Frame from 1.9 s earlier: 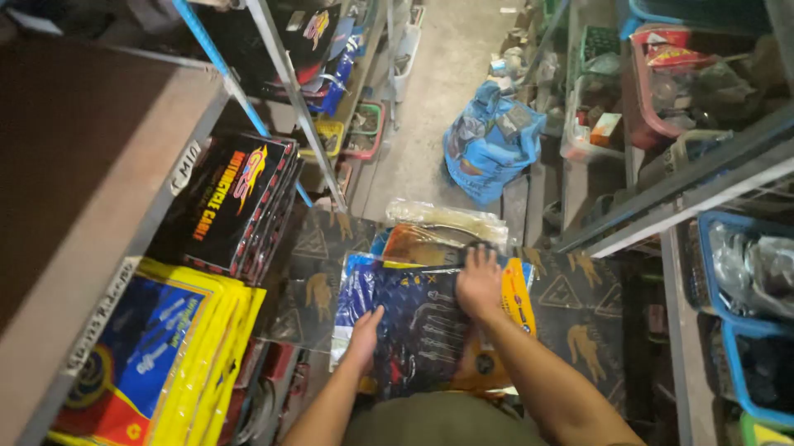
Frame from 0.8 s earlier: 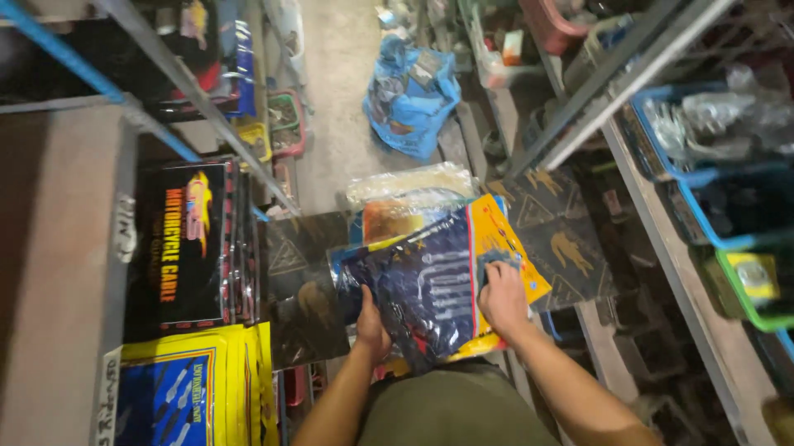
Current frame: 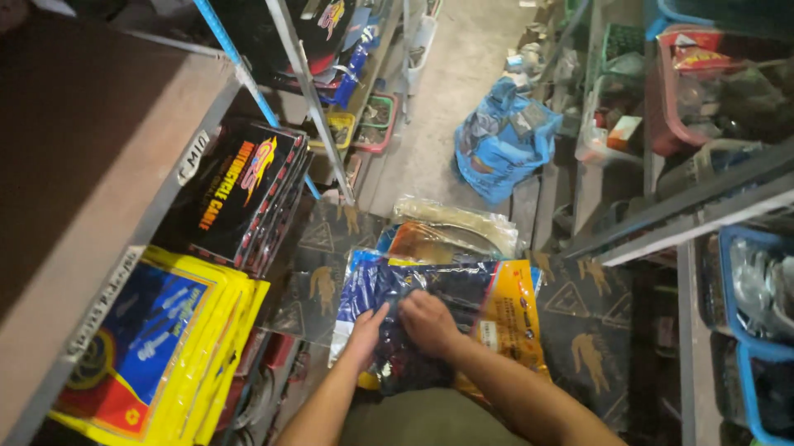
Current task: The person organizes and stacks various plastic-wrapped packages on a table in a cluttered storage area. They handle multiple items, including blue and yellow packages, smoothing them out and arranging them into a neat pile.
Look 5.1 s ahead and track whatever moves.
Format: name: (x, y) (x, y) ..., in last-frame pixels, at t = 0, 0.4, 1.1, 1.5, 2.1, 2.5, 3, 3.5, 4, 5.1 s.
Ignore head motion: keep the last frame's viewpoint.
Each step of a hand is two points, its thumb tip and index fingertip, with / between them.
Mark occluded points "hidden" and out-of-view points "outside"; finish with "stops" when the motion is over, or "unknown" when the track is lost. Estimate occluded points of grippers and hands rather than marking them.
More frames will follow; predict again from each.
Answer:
navy and orange plastic cable packet: (457, 325) (458, 321) (461, 324) (450, 328) (450, 331) (447, 332) (447, 314) (461, 319) (461, 320) (432, 307)
small blue-gray wiping cloth: (407, 304) (474, 261) (409, 264) (501, 271) (414, 364) (472, 351) (492, 277) (399, 292) (481, 257) (371, 316)
left hand: (384, 304)/(392, 312) (395, 309)/(399, 312) (395, 311)/(399, 313) (392, 309)/(393, 314) (388, 312)/(391, 315) (386, 311)/(389, 312) (381, 309)/(385, 314) (379, 315)/(394, 322) (387, 315)/(397, 322) (347, 287)/(377, 293)
right hand: (401, 310)/(403, 309) (470, 265)/(472, 265) (401, 280)/(404, 269) (483, 279)/(487, 274) (404, 374)/(406, 359) (463, 361)/(464, 349) (479, 287)/(480, 276) (397, 304)/(390, 296) (473, 269)/(468, 259) (363, 326)/(356, 308)

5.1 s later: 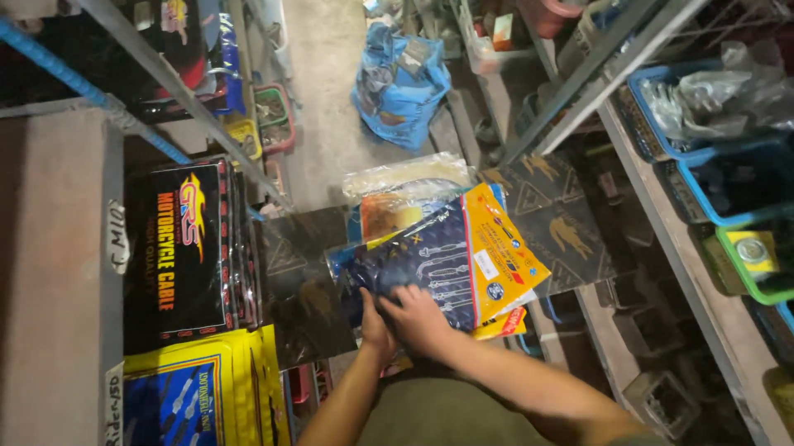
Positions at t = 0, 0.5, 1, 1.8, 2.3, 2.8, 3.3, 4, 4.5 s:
navy and orange plastic cable packet: (447, 265) (453, 267) (464, 269) (470, 267) (458, 263) (453, 270) (461, 262) stops
small blue-gray wiping cloth: (397, 301) (387, 278) (434, 201) (439, 213) (417, 297) (483, 300) (475, 211) (423, 242) (470, 214)
left hand: (361, 287)/(389, 279) (362, 292)/(390, 275) (395, 293)/(404, 291) (400, 290)/(408, 289) (379, 290)/(398, 285) (384, 288)/(405, 282) (386, 287)/(406, 283) (395, 278)/(408, 283) (396, 284)/(409, 283)
right hand: (394, 314)/(380, 302) (387, 297)/(375, 280) (429, 219)/(422, 206) (439, 236)/(428, 220) (414, 323)/(403, 314) (481, 324)/(476, 304) (472, 232)/(468, 213) (432, 268)/(416, 255) (473, 233)/(471, 223)

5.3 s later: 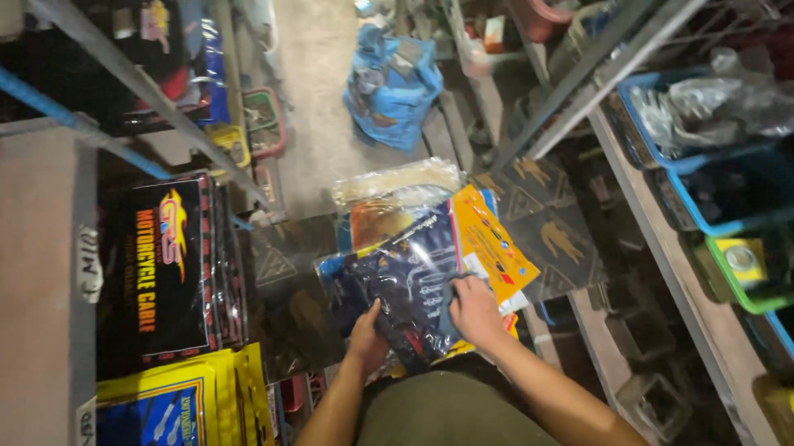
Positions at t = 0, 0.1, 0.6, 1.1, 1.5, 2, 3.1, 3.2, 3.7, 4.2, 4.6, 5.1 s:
navy and orange plastic cable packet: (434, 275) (435, 271) (436, 274) (424, 286) (426, 280) (436, 308) (442, 263) (438, 272) (422, 282) (414, 276) (418, 275) (404, 264)
small blue-gray wiping cloth: (455, 300) (462, 300) (452, 236) (437, 240) hidden hidden hidden hidden (373, 253) (423, 258) (460, 276) (422, 201)
left hand: (378, 302)/(396, 302) (377, 302)/(396, 296) (371, 304)/(386, 303) (363, 312)/(367, 321) (376, 318)/(378, 313) (390, 329)/(390, 345) (401, 303)/(402, 300) (401, 299)/(403, 308) (368, 316)/(373, 314) (357, 301)/(371, 302) (355, 296)/(370, 299) (360, 300)/(368, 327)
right hand: (456, 301)/(453, 286) (464, 297)/(463, 280) (451, 249)/(451, 238) (439, 254)/(437, 242) (448, 249)/(438, 234) (461, 265)/(445, 255) (458, 230)/(452, 224) (443, 245)/(436, 227) (375, 274)/(363, 267) (411, 277)/(408, 265) (447, 302)/(443, 281) (417, 215)/(411, 200)

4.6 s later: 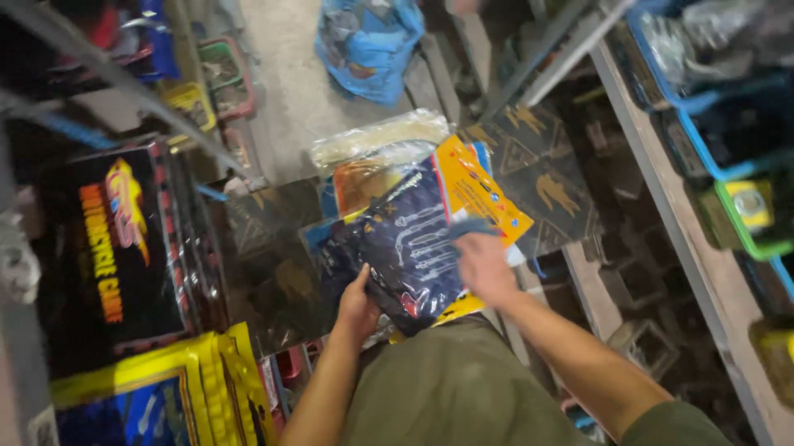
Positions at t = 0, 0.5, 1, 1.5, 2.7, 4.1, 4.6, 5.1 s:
navy and orange plastic cable packet: (428, 235) (411, 226) (422, 231) (421, 239) (411, 229) (415, 237) (409, 231) (408, 235)
small blue-gray wiping cloth: (471, 233) (426, 160) (358, 268) (436, 156) (460, 183) (422, 161) (389, 253) (419, 281)
left hand: (367, 262)/(381, 264) (372, 267)/(380, 293) (351, 285)/(369, 288) (374, 279)/(388, 292) (374, 276)/(383, 298) (363, 284)/(377, 294) (359, 277)/(372, 287) (370, 279)/(373, 292)
right hand: (460, 260)/(455, 240) (422, 175)/(415, 160) (383, 296)/(359, 288) (430, 172)/(425, 155) (455, 206)/(455, 182) (415, 185)/(407, 162) (387, 280)/(377, 255) (415, 308)/(404, 283)

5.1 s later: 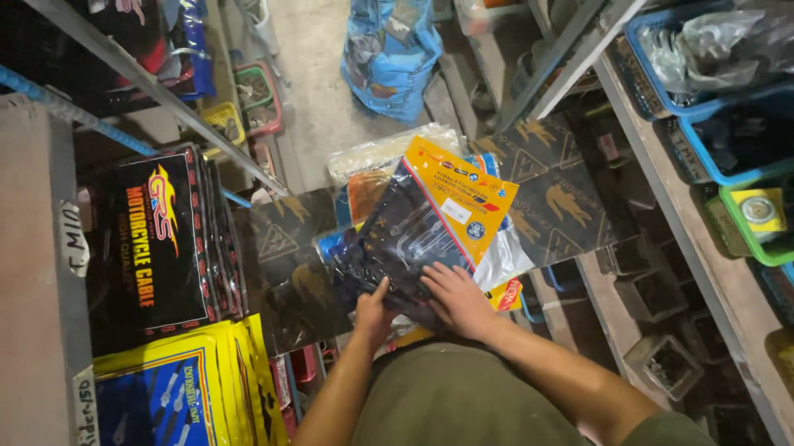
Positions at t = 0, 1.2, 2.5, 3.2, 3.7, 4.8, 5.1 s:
navy and orange plastic cable packet: (429, 233) (415, 229) (415, 224) (420, 227) (405, 232) (408, 234) (414, 222)
small blue-gray wiping cloth: (437, 278) (425, 161) (420, 271) (469, 198) (400, 180) (438, 162) (463, 195)
left hand: (390, 274)/(392, 287) (394, 285)/(397, 294) (393, 289)/(400, 292) (394, 283)/(395, 289) (396, 294)/(393, 299) (403, 294)/(402, 299) (401, 284)/(402, 293)
right hand: (432, 303)/(422, 278) (422, 192)/(410, 165) (411, 298)/(401, 272) (457, 223)/(457, 200) (397, 207)/(386, 184) (434, 186)/(424, 164) (453, 222)/(451, 198)

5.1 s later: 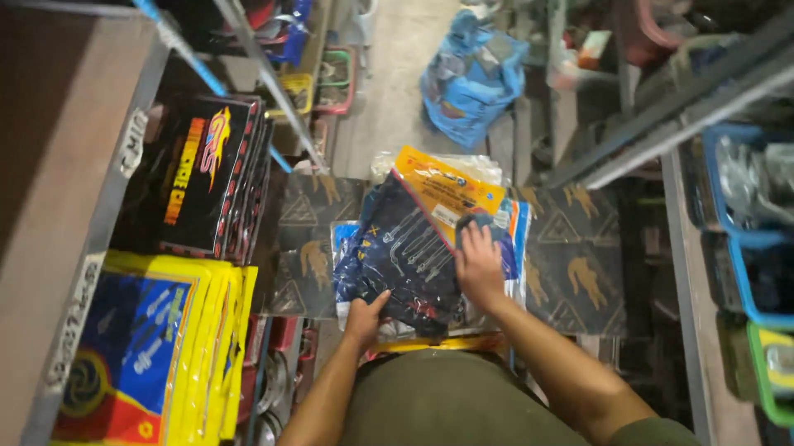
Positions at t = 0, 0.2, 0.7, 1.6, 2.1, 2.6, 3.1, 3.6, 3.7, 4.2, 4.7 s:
navy and orange plastic cable packet: (422, 240) (425, 235) (429, 244) (417, 241) (423, 231) (412, 240) (423, 233) (405, 247) (392, 264) (359, 334) outside
small blue-gray wiping cloth: (475, 232) (451, 271) (378, 294) (448, 186) (369, 278) (462, 197) (457, 280) (486, 293) (482, 286) hidden hidden
left hand: (388, 293)/(386, 302) (387, 295)/(381, 301) (341, 281)/(382, 283) (362, 285)/(374, 301) (361, 286)/(381, 297) (368, 307)/(342, 301) (386, 261)/(361, 245) (380, 276)/(364, 270) (360, 294)/(343, 281) (375, 443)/(357, 421) outside
right hand: (456, 253)/(463, 230) (431, 294)/(435, 269) (367, 322)/(357, 299) (440, 207)/(433, 185) (386, 328)/(354, 291) (452, 219)/(446, 197) (449, 311)/(438, 288) (475, 286)/(475, 280) (471, 278)/(473, 277) (424, 298)/(400, 309) (381, 406)/(350, 408)

